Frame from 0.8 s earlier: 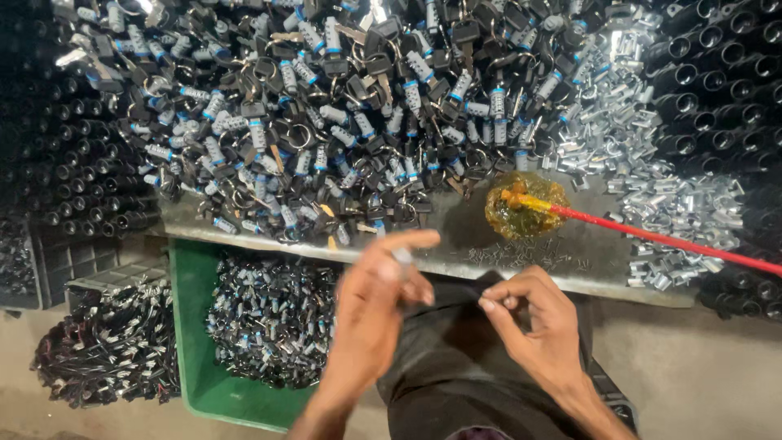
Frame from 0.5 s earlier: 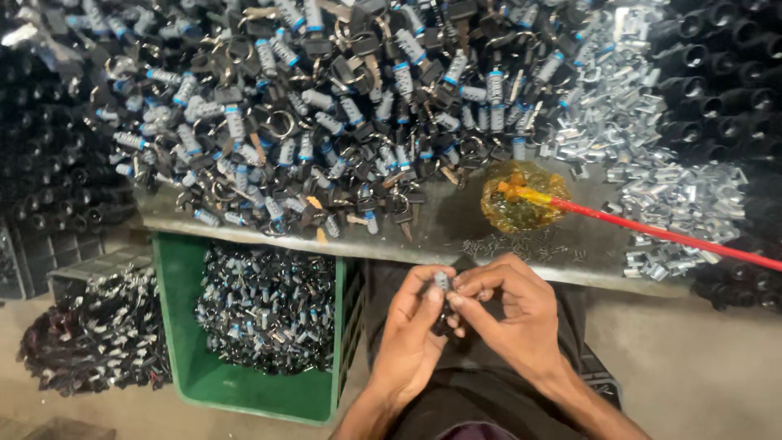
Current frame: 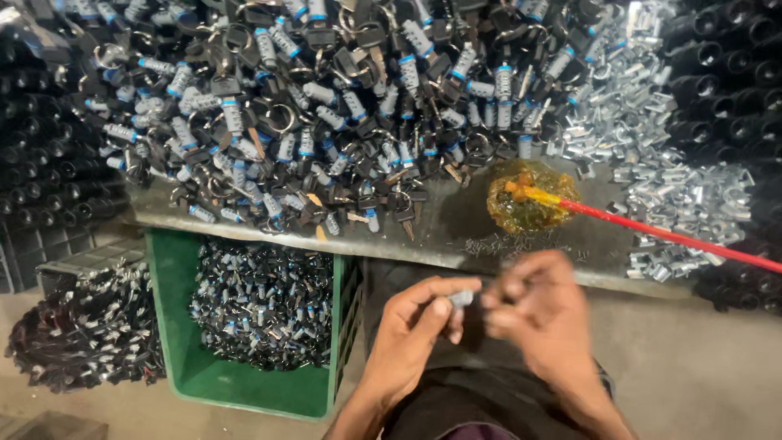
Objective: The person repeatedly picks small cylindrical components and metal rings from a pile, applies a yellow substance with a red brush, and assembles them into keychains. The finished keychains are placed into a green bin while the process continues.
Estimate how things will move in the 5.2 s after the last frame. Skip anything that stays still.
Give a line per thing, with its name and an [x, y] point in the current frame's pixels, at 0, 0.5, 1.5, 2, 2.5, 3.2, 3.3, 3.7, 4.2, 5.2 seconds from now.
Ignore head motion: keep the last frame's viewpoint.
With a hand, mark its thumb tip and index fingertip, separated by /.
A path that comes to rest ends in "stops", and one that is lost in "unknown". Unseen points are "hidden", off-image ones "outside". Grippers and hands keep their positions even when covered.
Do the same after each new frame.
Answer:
red brush with yellow tip: [645, 229] [662, 225] [634, 239] [634, 239] [634, 239] [634, 239] [634, 239] [660, 235] [661, 253] [629, 252]
grey and blue lock cylinder with keys: [461, 298] [490, 215] hidden hidden hidden hidden hidden hidden hidden hidden
grey and blue lock cylinder with keys: [371, 219] [371, 219] [371, 219] [379, 221] [428, 287] [454, 288] [458, 292] [475, 255] [498, 212] hidden
left hand: [449, 296]/[470, 280] [471, 230]/[481, 216] [362, 250]/[344, 242] [384, 221]/[370, 212] [416, 273]/[440, 277] [444, 292]/[455, 288] [447, 293]/[461, 290] [461, 274]/[464, 255] [474, 227]/[489, 215] [385, 204]/[371, 194]
right hand: [497, 308]/[523, 271] [697, 244]/[693, 231] [455, 275]/[451, 242] [460, 283]/[461, 275] [467, 297]/[475, 287] [468, 303]/[473, 292] [470, 307]/[482, 289] [668, 244]/[676, 233] [719, 249]/[705, 243] [466, 278]/[462, 247]

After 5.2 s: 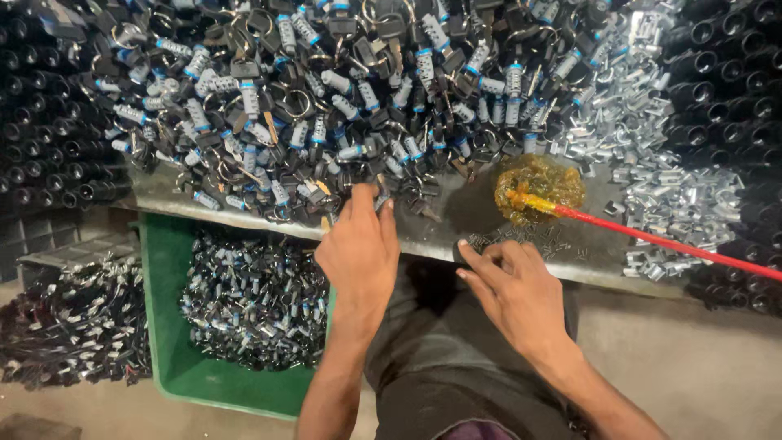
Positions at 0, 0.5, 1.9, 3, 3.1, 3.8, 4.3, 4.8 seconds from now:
grey and blue lock cylinder with keys: [380, 199] [338, 212] [450, 279] [400, 240] [398, 237] [399, 267] [409, 260] hidden
grey and blue lock cylinder with keys: hidden hidden [380, 228] [380, 217] [373, 202] stops
left hand: [388, 201]/[375, 191] [301, 202]/[348, 204] [441, 286]/[448, 275] [402, 243]/[398, 220] [400, 241]/[396, 220] [400, 278]/[409, 261] [420, 253]/[410, 243] [392, 197]/[382, 183]
right hand: [465, 277]/[462, 247] [481, 276]/[478, 266] [460, 294]/[467, 286] [487, 280]/[487, 248] [481, 266]/[481, 238] [505, 297]/[506, 284] [499, 304]/[502, 294] [515, 244]/[520, 223]

